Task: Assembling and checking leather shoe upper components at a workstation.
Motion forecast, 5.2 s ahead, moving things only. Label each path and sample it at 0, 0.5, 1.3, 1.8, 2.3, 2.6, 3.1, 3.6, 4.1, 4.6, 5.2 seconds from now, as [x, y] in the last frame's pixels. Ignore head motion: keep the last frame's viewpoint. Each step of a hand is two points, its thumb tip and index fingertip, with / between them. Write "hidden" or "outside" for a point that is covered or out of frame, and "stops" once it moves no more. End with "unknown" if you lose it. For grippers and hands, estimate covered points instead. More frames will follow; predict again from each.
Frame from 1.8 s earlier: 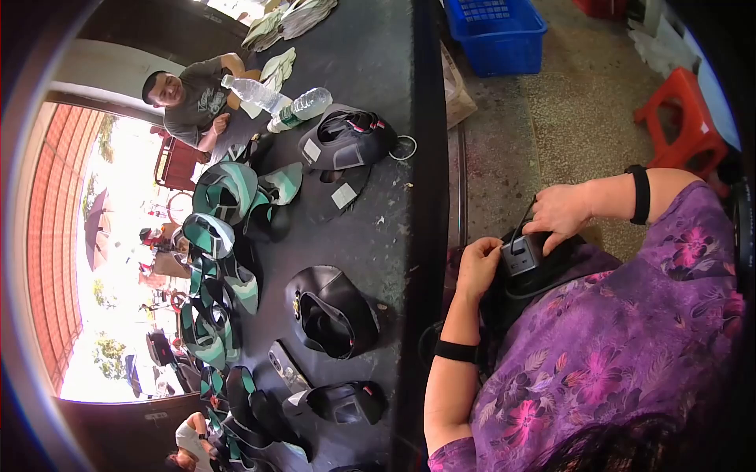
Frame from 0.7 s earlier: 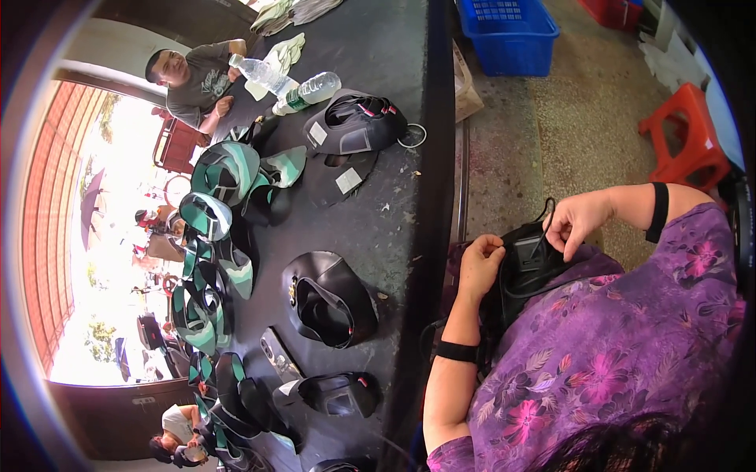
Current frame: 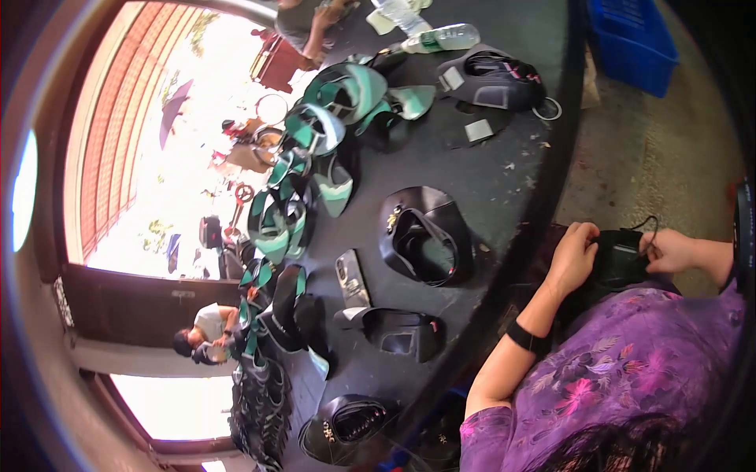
black leather shoe upper with gold buckle: [425, 236] [419, 237] [460, 261] [467, 261] [439, 262] [440, 253] [463, 261] [463, 245] [469, 251] [468, 250] [474, 255]
left hand: [592, 245]/[593, 234] [471, 271]/[455, 273] [488, 313]/[483, 324] [514, 312]/[504, 321] [504, 309]/[489, 296] [492, 308]/[472, 284] [489, 297]/[481, 280] [425, 297]/[405, 289] [426, 303]/[452, 252] [432, 283]/[454, 248] [450, 280]/[454, 255]
right hand: [649, 275]/[650, 265] [555, 233]/[558, 235] [484, 268]/[464, 273] [480, 234]/[471, 232] [459, 232]/[438, 197] [519, 305]/[505, 290] [526, 277]/[522, 258] [526, 261]/[510, 246] [533, 283]/[505, 260] [532, 282]/[501, 260] [531, 288]/[496, 273]

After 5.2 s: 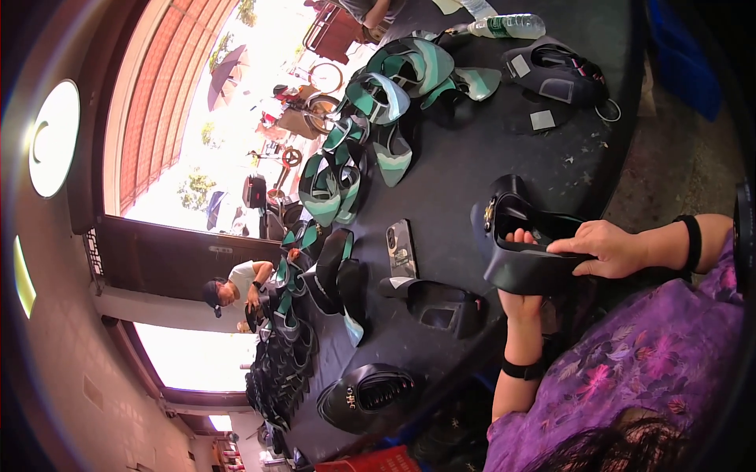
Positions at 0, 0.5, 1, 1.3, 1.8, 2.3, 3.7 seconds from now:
black leather shoe upper with gold buckle: [527, 238] [525, 238] [521, 237] [515, 244] [486, 242] [499, 242] [507, 217]
left hand: [502, 259]/[509, 235] [485, 270]/[500, 240] [488, 259]/[498, 239] [483, 272]/[490, 250] [463, 276]/[461, 260] [472, 273]/[475, 258] [528, 278]/[509, 242]
right hand: [578, 279]/[549, 258] [576, 272]/[564, 254] [578, 272]/[566, 256] [562, 279]/[572, 267] [549, 236]/[530, 210] [523, 217]/[503, 217] [569, 242]/[529, 231]

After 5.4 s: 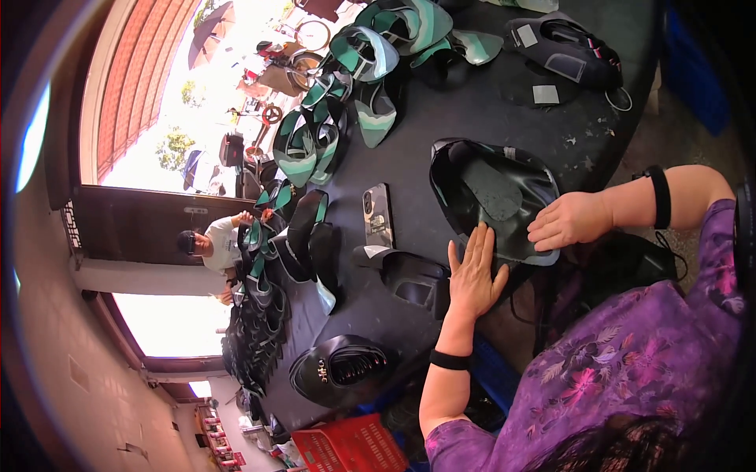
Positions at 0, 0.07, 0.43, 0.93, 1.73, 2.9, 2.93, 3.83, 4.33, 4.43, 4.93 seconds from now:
black leather shoe upper with gold buckle: [494, 199] [493, 200] [492, 197] [487, 191] [491, 190] [493, 184] [492, 186] [482, 185] [487, 186] [479, 184] [483, 213]
left hand: [504, 264]/[486, 227] [505, 266]/[487, 227] [485, 262]/[472, 221] [477, 254]/[479, 226] [479, 237]/[481, 230] [495, 225]/[494, 223] [493, 223]/[493, 221] [441, 240]/[439, 227] [545, 230]/[529, 183] [537, 205]/[517, 166] [492, 278]/[503, 263]
right hand: [558, 250]/[535, 243] [559, 250]/[536, 241] [552, 276]/[520, 241] [558, 218]/[527, 221] [533, 251]/[507, 216] [527, 234]/[506, 219] [527, 234]/[505, 218] [507, 271]/[475, 237] [550, 203]/[550, 201] [537, 150]/[526, 141] [521, 184]/[515, 181]

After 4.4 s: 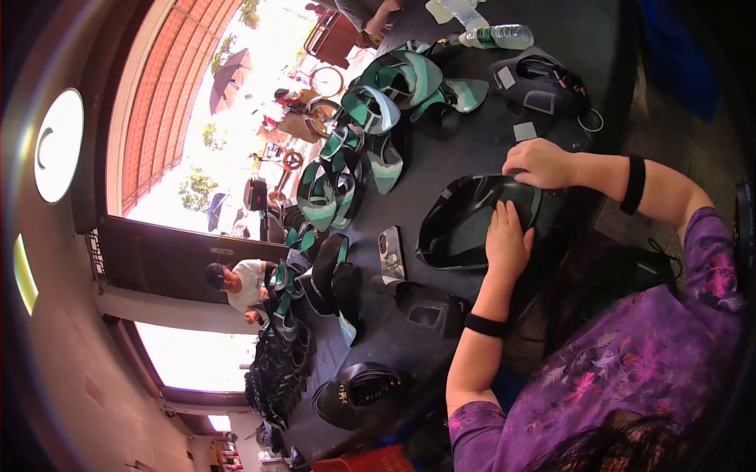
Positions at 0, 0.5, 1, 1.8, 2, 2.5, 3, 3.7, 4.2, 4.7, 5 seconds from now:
black leather shoe upper with gold buckle: [475, 221] [480, 245] [471, 244] [481, 242] [481, 238] [470, 231] [484, 254] [505, 273] [511, 254] [502, 236] [481, 232]
left hand: [529, 233]/[508, 201] [490, 301]/[500, 287] [512, 279]/[484, 264] [518, 288]/[497, 265] [516, 287]/[496, 259] [475, 277]/[472, 252] [435, 262]/[422, 260] [474, 285]/[478, 267] [460, 241]/[454, 216] [544, 306]/[534, 299] [505, 307]/[499, 302]
right hand: [520, 185]/[511, 178] [513, 216]/[508, 214] [520, 244]/[506, 243] [525, 245]/[513, 243] [534, 247]/[502, 236] [505, 239]/[489, 231] [482, 232]/[476, 213] [532, 256]/[528, 263] [518, 241]/[512, 244] [504, 204]/[492, 210] [510, 255]/[482, 260]

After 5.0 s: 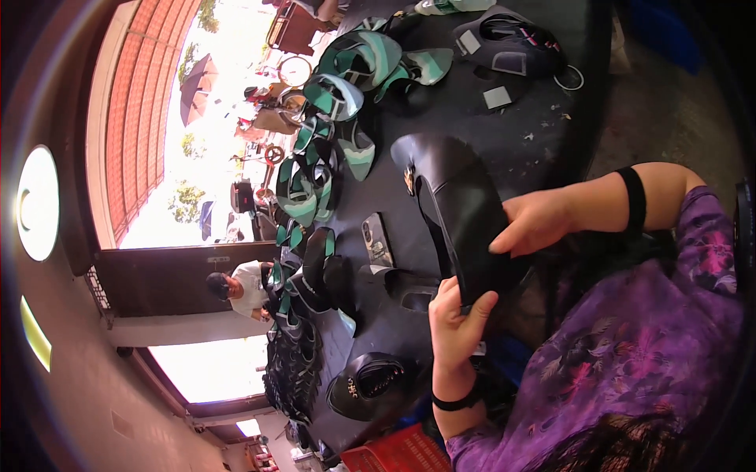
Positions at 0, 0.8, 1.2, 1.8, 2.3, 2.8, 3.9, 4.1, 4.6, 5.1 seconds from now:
black leather shoe upper with gold buckle: [458, 212] [467, 159] [498, 162] [494, 171] [329, 329] [362, 376] hidden hidden hidden [358, 389]
black shoe upper with gold buckle and green lining: [411, 79] [411, 79] [411, 79] [411, 79] hidden hidden [425, 81] [422, 77] [411, 119] [486, 211]
left hand: [493, 290]/[487, 285] [431, 254]/[426, 225] [475, 283]/[448, 237] [535, 286]/[495, 270] [429, 349]/[415, 349] [433, 358]/[419, 361] [466, 275]/[452, 255] [467, 295]/[457, 280] [468, 288]/[451, 276] [498, 280]/[473, 260]
right hand: [491, 237]/[462, 244] [467, 239]/[444, 232] [515, 262]/[496, 247] [550, 293]/[523, 272] [548, 169]/[546, 165] [542, 169]/[540, 166] [437, 101]/[424, 92] [436, 105]/[428, 97] [391, 95]/[389, 88] [454, 216]/[444, 220]

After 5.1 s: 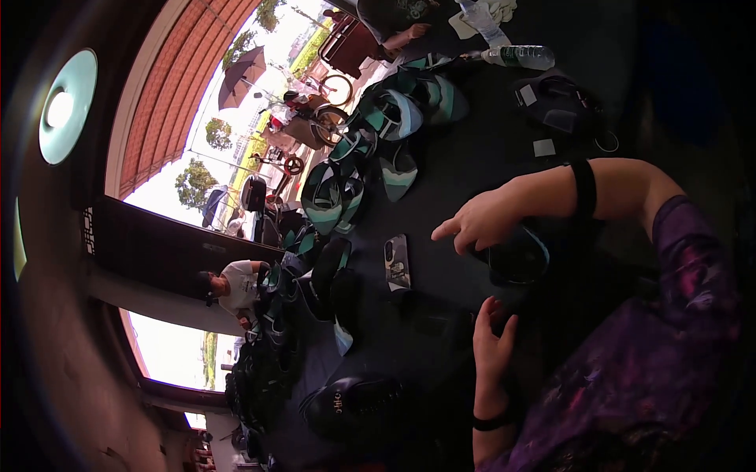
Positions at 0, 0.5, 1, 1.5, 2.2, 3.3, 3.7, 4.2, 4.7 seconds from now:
black shoe upper with gold buckle and green lining: [510, 251] [504, 237] [517, 234] [498, 223] [492, 225] [431, 236] [483, 213] stops
black fabric shoe lining piece with white label: [560, 104] [560, 104] [560, 104] [560, 104] [565, 104] [492, 219] [492, 229] stops
left hand: [514, 316]/[492, 295] [545, 294]/[510, 267] [544, 314]/[538, 289] [508, 286]/[497, 272] [501, 296]/[484, 275] [462, 288]/[442, 277] [517, 302]/[511, 286] [525, 291]/[520, 277] [521, 275]/[488, 246]
right hand: [486, 248]/[474, 251] [526, 183]/[522, 176] [495, 204]/[485, 204] [532, 135]/[519, 123] [613, 136]/[606, 121] [513, 266]/[502, 255] [497, 176]/[470, 190] [490, 178]/[467, 167] [494, 174]/[480, 164]

